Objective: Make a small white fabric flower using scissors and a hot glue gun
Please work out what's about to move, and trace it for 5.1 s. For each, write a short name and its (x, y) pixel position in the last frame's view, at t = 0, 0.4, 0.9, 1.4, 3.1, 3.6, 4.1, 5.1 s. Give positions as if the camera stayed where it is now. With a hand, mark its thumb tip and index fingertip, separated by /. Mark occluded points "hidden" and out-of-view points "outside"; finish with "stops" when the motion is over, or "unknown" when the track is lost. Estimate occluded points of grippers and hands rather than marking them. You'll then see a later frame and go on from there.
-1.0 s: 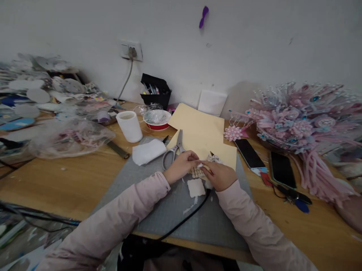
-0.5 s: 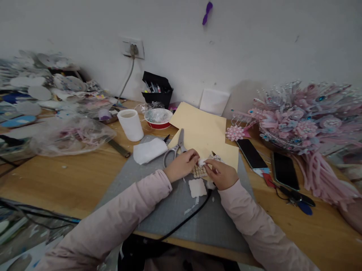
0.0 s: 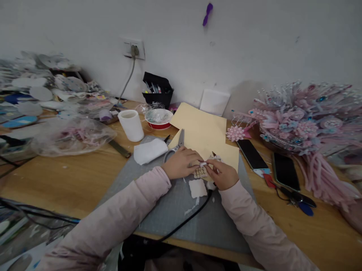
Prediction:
left hand: (200, 167)/(203, 163) (199, 167)/(199, 166) (197, 170)/(195, 169) (198, 171)/(194, 171) (196, 179)/(194, 178) (195, 180)/(201, 177) (194, 183)/(199, 178) (196, 184)/(200, 178)
right hand: (206, 165)/(204, 163) (205, 168)/(202, 165) (204, 170)/(201, 168) (203, 172)/(202, 173) (206, 174)/(201, 172) stops

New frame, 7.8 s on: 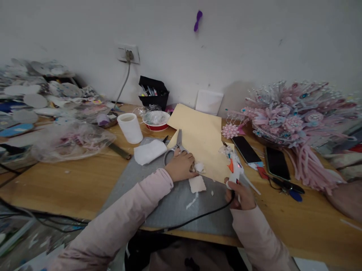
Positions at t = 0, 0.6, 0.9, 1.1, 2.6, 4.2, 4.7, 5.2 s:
white and orange hot glue gun: (235, 167) (256, 171) (244, 174) (235, 176) (216, 173) (233, 171) (221, 164) (220, 160)
left hand: (199, 175)/(194, 165) (198, 174)/(194, 165) (199, 175)/(196, 162) (199, 175)/(195, 165) (197, 176)/(193, 165) (197, 176)/(193, 165) (197, 173)/(192, 162) (207, 169)/(204, 168)
right hand: (227, 181)/(227, 179) (240, 173)/(237, 175) (230, 180)/(230, 188) (226, 182)/(224, 185) (212, 178)/(219, 196) (228, 174)/(227, 185) (222, 166)/(226, 180) (206, 161)/(208, 155)

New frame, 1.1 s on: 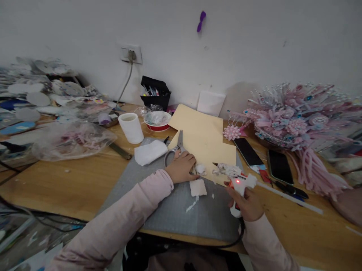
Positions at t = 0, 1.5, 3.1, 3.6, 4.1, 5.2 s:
white and orange hot glue gun: (237, 180) (219, 177) (236, 174) (224, 167) stops
small white fabric petal: (200, 169) (200, 169) (200, 169) (200, 169) (204, 167) (203, 157)
left hand: (200, 178)/(195, 166) (197, 178)/(194, 167) (197, 178)/(193, 167) (198, 175)/(193, 164) (208, 171)/(205, 170) (202, 161)/(199, 157)
right hand: (227, 186)/(225, 188) (214, 181)/(220, 200) (229, 177)/(228, 188) (223, 169)/(227, 183) (208, 163)/(209, 157) (206, 159)/(209, 155)

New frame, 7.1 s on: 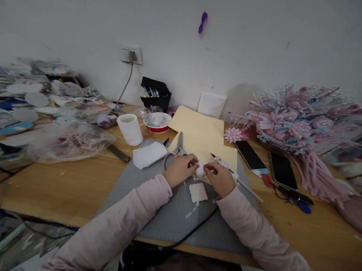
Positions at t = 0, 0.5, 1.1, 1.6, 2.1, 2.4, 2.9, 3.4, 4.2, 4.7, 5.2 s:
left hand: (198, 167)/(198, 165) (198, 168)/(197, 166) (194, 168)/(199, 168) (194, 172)/(195, 176) (194, 172)/(194, 177) (194, 172)/(195, 177) (194, 173)/(193, 178) (194, 175)/(194, 179) (195, 179)/(191, 181) stops
right hand: (205, 168)/(202, 168) (205, 170)/(202, 170) (207, 171)/(201, 169) (207, 175)/(200, 172) (207, 176)/(199, 173) (207, 176)/(200, 173) (207, 176)/(200, 174) stops

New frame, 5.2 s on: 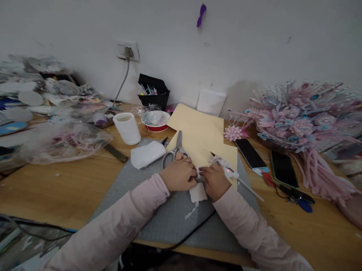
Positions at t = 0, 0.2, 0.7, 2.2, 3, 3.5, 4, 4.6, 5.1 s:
grey-handled scissors: (176, 149) (176, 149) (176, 149) (176, 149) (176, 149) (176, 151) (195, 149) (208, 168) (205, 166)
small white fabric petal: (199, 172) (199, 172) (198, 173) (199, 171) (201, 166) (172, 132) (160, 126) (180, 139) (179, 139)
beige patterned fabric piece: (200, 178) (200, 178) (200, 179) (200, 177) (201, 170) (173, 136) (161, 130) (182, 143) (181, 143)
left hand: (195, 179)/(192, 181) (194, 179)/(193, 181) (195, 180)/(192, 181) (199, 177)/(196, 168) (202, 171)/(200, 164) (174, 135)/(170, 130) (162, 128)/(156, 123) (182, 142)/(176, 132) (183, 143)/(177, 133)
right hand: (205, 177)/(197, 175) (206, 177)/(197, 175) (206, 178)/(197, 175) (202, 177)/(206, 176) (206, 172)/(206, 174) (168, 167)/(176, 163) (187, 152)/(187, 160) (207, 190)/(204, 175) (204, 184)/(208, 171)

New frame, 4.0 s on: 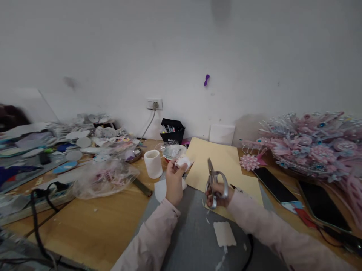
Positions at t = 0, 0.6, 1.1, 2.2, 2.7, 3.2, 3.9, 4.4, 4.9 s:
grey-handled scissors: (214, 181) (231, 201) (227, 199) (226, 199) (227, 199) (235, 196) (233, 200) (225, 207) (224, 208)
small white fabric petal: (183, 161) (201, 172) (200, 172) (201, 175) (202, 174) (204, 175) (197, 171) (191, 170) (193, 170)
beige patterned fabric piece: (184, 165) (203, 175) (203, 176) (203, 178) (204, 178) (206, 179) (200, 175) (195, 173) (196, 174)
left hand: (185, 163)/(180, 158) (204, 175)/(197, 166) (204, 176)/(198, 167) (207, 179)/(200, 169) (206, 178)/(199, 169) (207, 178)/(200, 169) (199, 172)/(192, 170) (195, 170)/(183, 171) (196, 172)/(186, 172)
right hand: (207, 184)/(207, 192) (234, 226)/(228, 209) (229, 221)/(230, 204) (231, 217)/(232, 209) (231, 217)/(232, 216) (235, 212)/(231, 213) (249, 208)/(224, 217) (243, 229)/(220, 225) (233, 238)/(216, 225)

